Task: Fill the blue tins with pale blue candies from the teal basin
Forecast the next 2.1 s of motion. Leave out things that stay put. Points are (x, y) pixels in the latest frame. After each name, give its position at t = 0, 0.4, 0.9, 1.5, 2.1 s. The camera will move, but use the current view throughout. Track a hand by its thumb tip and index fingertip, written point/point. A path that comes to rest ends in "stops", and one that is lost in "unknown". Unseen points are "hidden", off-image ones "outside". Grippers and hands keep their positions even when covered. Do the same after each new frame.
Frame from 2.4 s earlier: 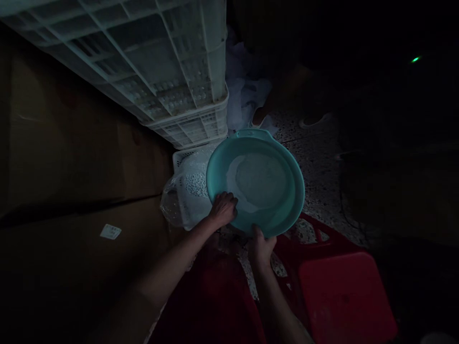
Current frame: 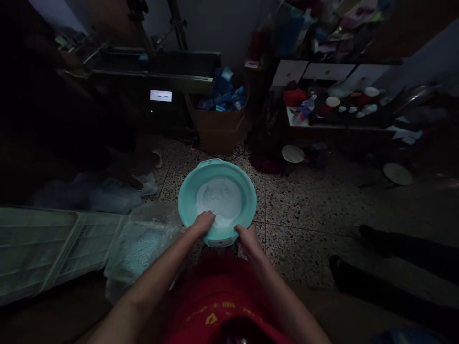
left hand: (211, 219)/(211, 220) (211, 229)/(208, 227) (221, 228)/(223, 227) (225, 231)/(221, 229) (216, 214)/(213, 215)

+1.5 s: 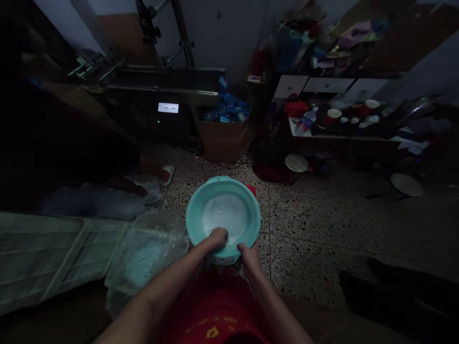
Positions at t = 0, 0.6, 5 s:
teal plastic basin: (223, 219) (220, 221) (248, 162)
left hand: (229, 243)/(225, 240) (220, 224)/(217, 225) (249, 168)/(244, 170)
right hand: (238, 245)/(239, 241) (236, 246)/(237, 243) (304, 103)/(297, 107)

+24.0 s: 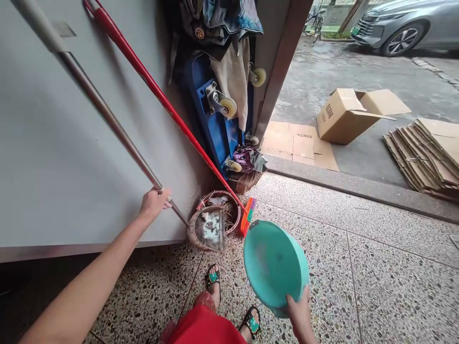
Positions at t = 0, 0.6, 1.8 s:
teal plastic basin: (275, 267) (221, 217) (224, 210)
long-handled dustpan: (206, 228) (168, 264) (165, 269)
left hand: (172, 189)/(170, 195) (120, 260)/(119, 266) (113, 281)/(116, 284)
right hand: (285, 282)/(304, 275) (237, 238)/(240, 220) (234, 229)/(242, 214)

